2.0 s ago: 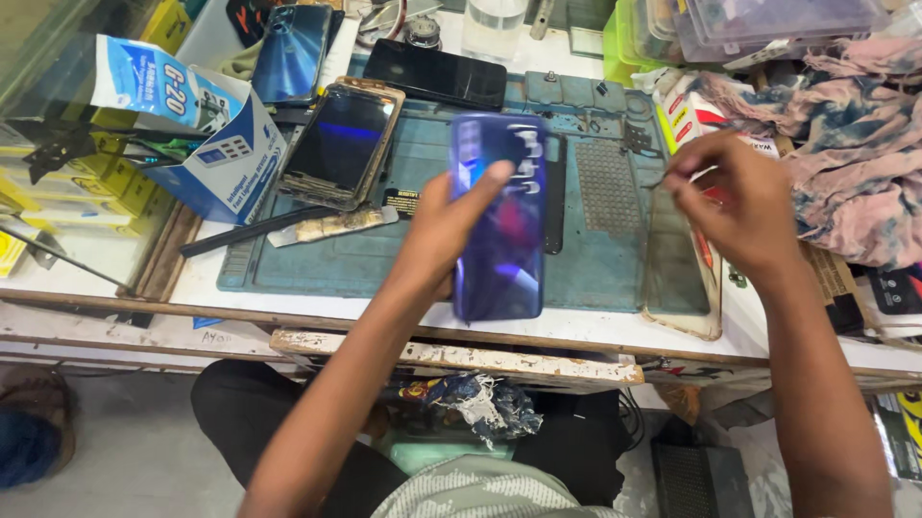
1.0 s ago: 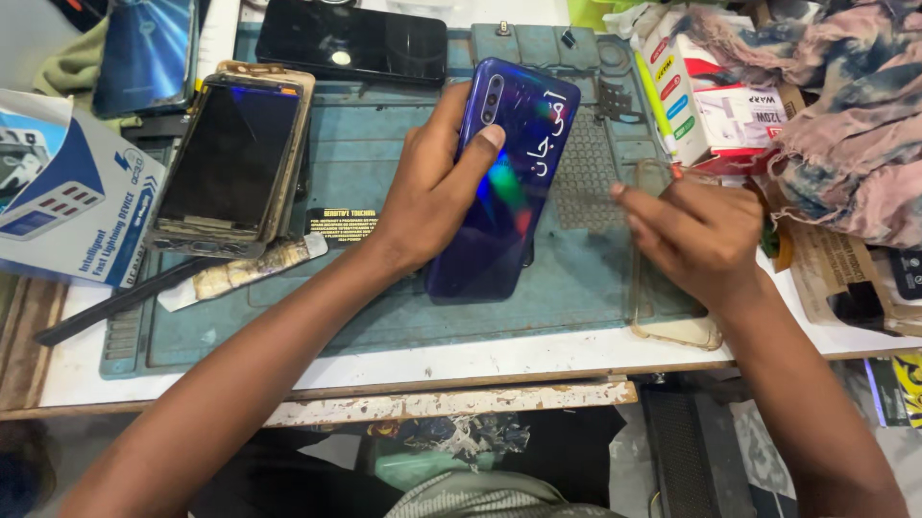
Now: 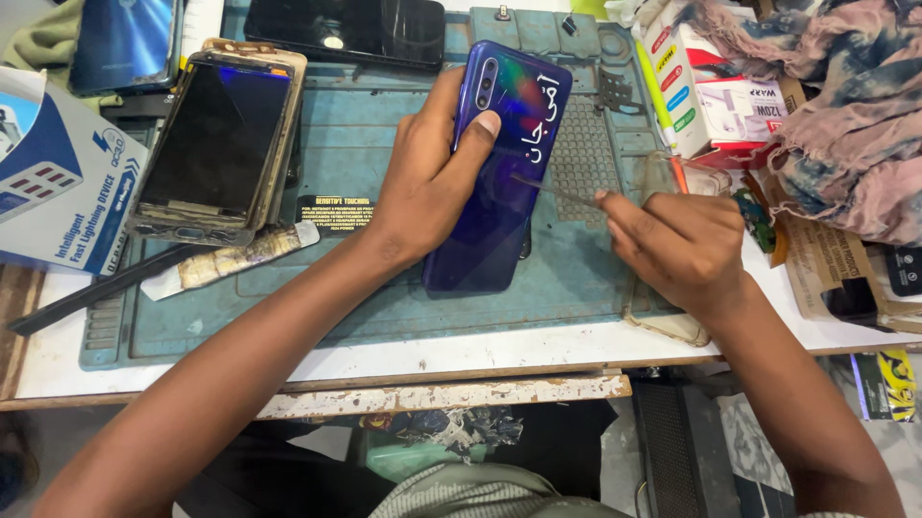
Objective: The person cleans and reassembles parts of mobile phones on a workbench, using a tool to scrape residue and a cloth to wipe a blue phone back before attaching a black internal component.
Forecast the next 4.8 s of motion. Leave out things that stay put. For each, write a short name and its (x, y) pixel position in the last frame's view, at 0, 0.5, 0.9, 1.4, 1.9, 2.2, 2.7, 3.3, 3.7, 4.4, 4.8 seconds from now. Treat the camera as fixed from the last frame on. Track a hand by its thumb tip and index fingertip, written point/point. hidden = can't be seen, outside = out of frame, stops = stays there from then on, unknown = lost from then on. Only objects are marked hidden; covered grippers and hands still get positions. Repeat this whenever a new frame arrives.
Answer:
blue phone back cover: (498, 170) (497, 167) (493, 166) (492, 167) (493, 167) (494, 165) (490, 154) (471, 153) (470, 148) (461, 122) (487, 121)
thin red-handled screwdriver: (583, 199) (590, 190) (581, 195) (577, 197) (562, 207) (561, 210) (544, 259) (516, 282) (514, 279) (585, 178) (628, 288)
left hand: (495, 111)/(501, 87) (489, 110)/(489, 80) (487, 111)/(487, 77) (485, 113)/(486, 80) (488, 113)/(488, 81) (487, 112)/(488, 81) (473, 102)/(483, 74) (446, 82)/(462, 60) (440, 81)/(443, 53) (419, 68)/(428, 48) (455, 74)/(458, 44)
right hand: (616, 214)/(607, 193) (613, 218)/(602, 194) (609, 216)/(597, 195) (610, 213)/(600, 193) (606, 221)/(597, 207) (606, 223)/(598, 208) (594, 255)/(588, 240) (575, 274)/(567, 259) (577, 260)/(567, 258) (631, 181)/(634, 175) (550, 221)/(604, 105)

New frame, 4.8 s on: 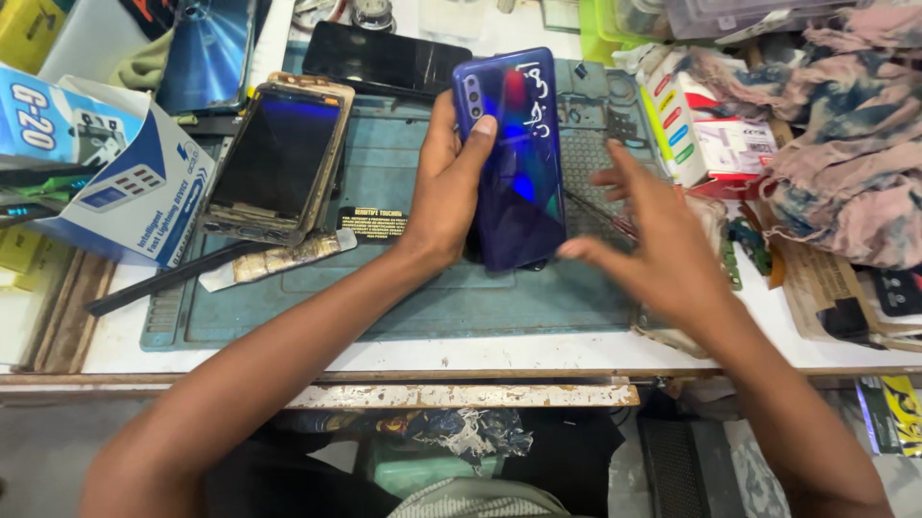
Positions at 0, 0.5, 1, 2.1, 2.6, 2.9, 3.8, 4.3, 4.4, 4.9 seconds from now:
blue phone back cover: (513, 158) (524, 139) (525, 137) (627, 134) (646, 142) (615, 171) (535, 234) stops
purple phone body frame: hidden hidden hidden (621, 169) (656, 178) hidden hidden hidden hidden hidden
black phone back panel: (536, 263) (536, 263) (536, 263) (536, 263) (529, 238) (426, 242) (376, 271) stops
gray metal screwdriver: hidden hidden hidden (396, 187) (349, 175) stops
left hand: (489, 119)/(492, 96) (494, 119)/(491, 76) (496, 121)/(497, 71) (411, 238)/(408, 210) (470, 224)/(470, 166) (368, 239)/(361, 187) (461, 263)/(513, 145) (466, 239)/(512, 137) stops
right hand: (565, 245)/(612, 148) (506, 241)/(588, 133) (502, 250)/(591, 127) (618, 250)/(658, 143) (637, 249)/(663, 164) (605, 268)/(658, 168) (570, 313)/(585, 198) (571, 304)/(575, 206) stops

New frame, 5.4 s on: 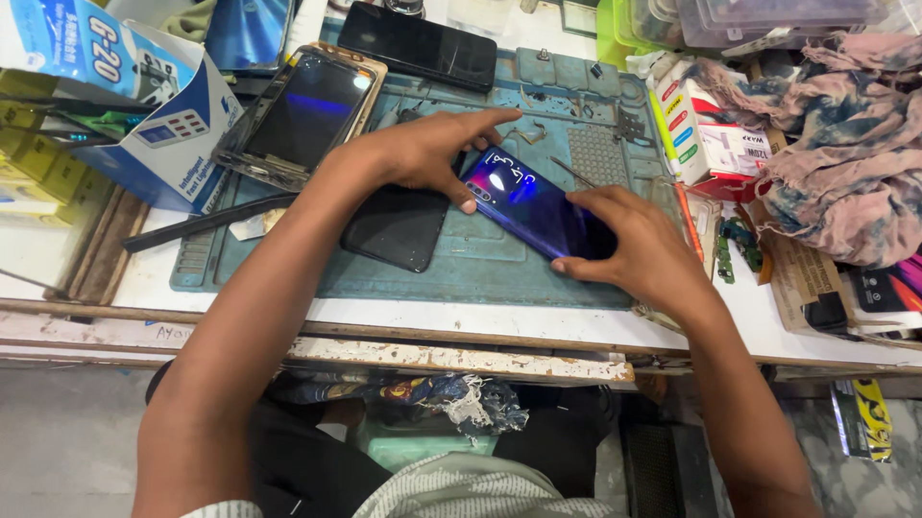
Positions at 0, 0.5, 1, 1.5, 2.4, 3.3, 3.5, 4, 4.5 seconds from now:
blue phone back cover: (537, 207) (534, 212) (528, 209) (540, 194) (566, 118) (544, 132) (546, 135) (477, 125) (492, 147)
purple phone body frame: hidden (523, 247) (518, 245) (527, 219) stops
thin red-handled screwdriver: (579, 174) (579, 174) (579, 174) (579, 174) (579, 174) (579, 174) (579, 174) (579, 174) (582, 102)
left hand: (469, 214)/(520, 110) (472, 166)/(496, 121) (492, 157)/(501, 131) (475, 205)/(510, 124) (515, 92)/(520, 68) (536, 122)/(522, 54) (539, 123)/(531, 76) (481, 57)/(465, 54) (502, 113)/(525, 87)
right hand: (556, 273)/(570, 200) (551, 262)/(566, 189) (542, 267)/(559, 176) (559, 240)/(573, 160) (628, 162)/(624, 154) (580, 205)/(579, 196) (579, 207)/(580, 199) (642, 150)/(638, 146) (608, 136)/(601, 108)

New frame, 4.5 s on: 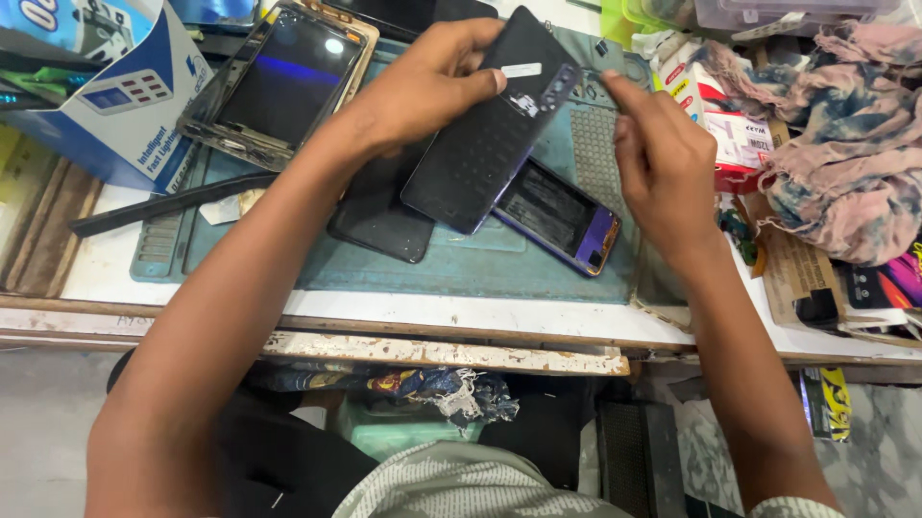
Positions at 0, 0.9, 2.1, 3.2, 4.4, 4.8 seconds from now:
thin red-handled screwdriver: (598, 78) (570, 67) (572, 68) (543, 76) stops
right hand: (621, 118)/(617, 86) (584, 135)/(558, 89) (590, 129)/(561, 81) stops

